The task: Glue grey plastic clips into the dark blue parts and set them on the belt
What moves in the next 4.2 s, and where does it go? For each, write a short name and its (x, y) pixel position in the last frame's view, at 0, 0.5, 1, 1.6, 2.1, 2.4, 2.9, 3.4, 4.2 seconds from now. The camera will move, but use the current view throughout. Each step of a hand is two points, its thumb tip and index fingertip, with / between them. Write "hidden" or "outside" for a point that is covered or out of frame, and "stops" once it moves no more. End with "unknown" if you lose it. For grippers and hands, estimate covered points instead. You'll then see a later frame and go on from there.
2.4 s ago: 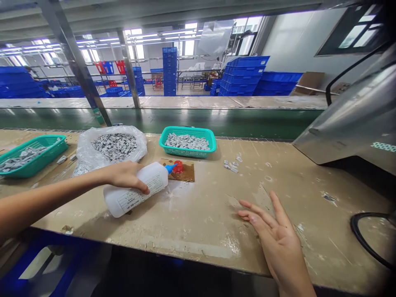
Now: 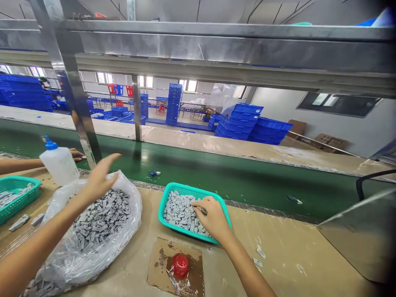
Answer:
dark blue part with grey tip: (155, 173) (152, 227) outside outside (143, 260) (145, 255) (150, 257) (156, 283) (136, 233)
small grey plastic clip: hidden (222, 245) outside outside (180, 262) (181, 260) (182, 257) (161, 284) hidden
left hand: (120, 171)/(121, 156) (155, 167)/(158, 170) outside outside/(161, 288) (149, 267)/(153, 241) (146, 259)/(149, 236) (150, 265)/(152, 244) (158, 295)/(154, 275) (135, 228)/(144, 212)
right hand: (198, 208)/(191, 207) (227, 251)/(226, 245) outside outside (189, 258)/(179, 265) (190, 260)/(180, 266) (190, 256)/(182, 264) (172, 284)/(160, 286) (195, 276)/(190, 245)

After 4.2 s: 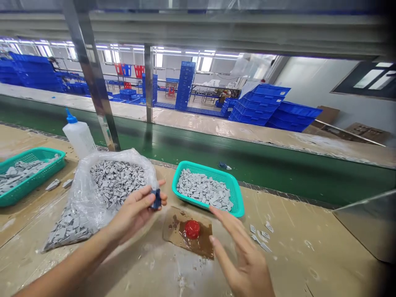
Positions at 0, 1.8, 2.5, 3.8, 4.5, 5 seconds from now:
dark blue part with grey tip: (156, 197) (96, 142) stops
dark blue part with grey tip: (225, 167) (225, 167) (187, 186) (167, 208) (175, 212) (181, 225)
small grey plastic clip: hidden hidden (214, 203) (193, 221) (193, 220) (187, 225)
left hand: (158, 190)/(164, 179) (225, 155)/(225, 157) (196, 188)/(195, 185) (170, 212)/(173, 204) (174, 216)/(178, 207) (182, 231)/(179, 224)
right hand: (212, 232)/(209, 208) (213, 191)/(214, 197) (217, 204)/(210, 202) (199, 220)/(194, 225) (200, 220)/(193, 225) (195, 227)/(189, 226)

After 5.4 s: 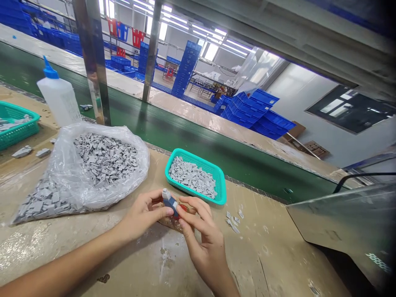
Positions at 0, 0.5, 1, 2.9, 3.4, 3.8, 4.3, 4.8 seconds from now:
dark blue part with grey tip: (171, 204) (159, 200) (155, 190) (135, 130) stops
dark blue part with grey tip: (289, 191) (289, 191) (289, 191) hidden (319, 213) (170, 204) (159, 194) (168, 203)
small grey plastic clip: hidden hidden hidden hidden (225, 216) (200, 231) (197, 226) (196, 226)
left hand: (176, 210)/(179, 205) (174, 199)/(179, 189) (166, 187)/(176, 185) (266, 188)/(262, 184) (261, 202)/(267, 200) (166, 202)/(166, 190) (158, 193)/(160, 184) (167, 204)/(169, 193)
right hand: (186, 218)/(175, 207) (205, 222)/(201, 208) (202, 171)/(202, 175) unknown

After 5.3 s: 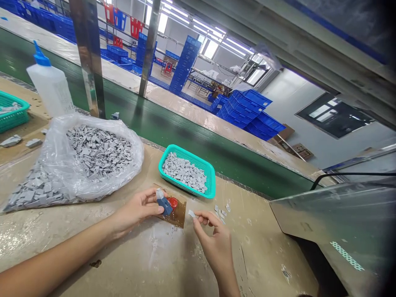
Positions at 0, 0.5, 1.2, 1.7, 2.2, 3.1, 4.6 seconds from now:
dark blue part with grey tip: (163, 204) (163, 209) (169, 215) (169, 218) (168, 203) (206, 112) (118, 100)
small grey plastic clip: (192, 214) (185, 218) (172, 216) (172, 219) (165, 207) hidden hidden
left hand: (167, 208)/(169, 197) (167, 215)/(168, 205) (169, 221)/(171, 215) (170, 219)/(175, 211) (166, 204)/(175, 191) (178, 130)/(183, 120) (154, 122)/(152, 120)
right hand: (195, 217)/(191, 217) (190, 218)/(188, 218) (180, 226)/(171, 214) (175, 237)/(167, 218) (168, 230)/(193, 205) (206, 183)/(197, 178) (212, 177)/(208, 174)

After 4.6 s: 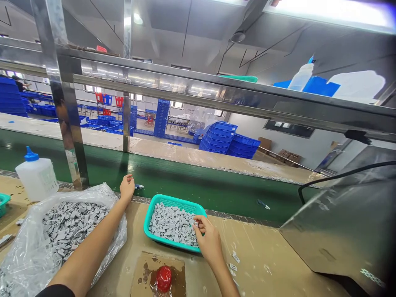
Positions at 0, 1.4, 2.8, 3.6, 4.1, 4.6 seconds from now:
dark blue part with grey tip: (264, 205) (264, 205) (264, 205) (264, 205) (204, 196) (207, 189)
small grey plastic clip: hidden (199, 223) (180, 295) (179, 296) (187, 294) (189, 270)
left hand: (134, 177)/(132, 176) (148, 179)/(149, 177) (151, 218)/(154, 206) (145, 227)/(151, 222) (205, 200)/(205, 193) (207, 193)/(207, 190)
right hand: (196, 224)/(192, 220) (198, 221)/(198, 220) outside outside outside unknown

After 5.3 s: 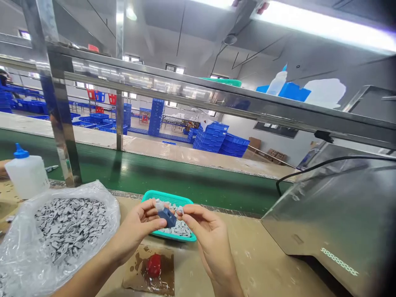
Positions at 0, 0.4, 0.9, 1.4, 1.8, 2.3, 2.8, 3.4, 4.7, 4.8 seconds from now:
dark blue part with grey tip: hidden hidden hidden hidden hidden (138, 181) (122, 178) (101, 173) stops
small grey plastic clip: (180, 212) (169, 211) (161, 208) hidden hidden hidden hidden hidden hidden hidden
left hand: (169, 219)/(171, 207) (165, 215)/(168, 206) (162, 210)/(165, 194) (153, 203)/(164, 198) (149, 199)/(158, 195) (143, 178)/(143, 174) (134, 176)/(133, 174) (143, 191)/(142, 193) stops
right hand: (185, 215)/(184, 212) (174, 215)/(172, 214) (168, 219)/(159, 212) (178, 224)/(168, 213) (182, 217)/(176, 206) (177, 215)/(171, 209) (175, 219)/(178, 197) (175, 222)/(170, 217) (170, 227)/(165, 213) (173, 227)/(166, 214)

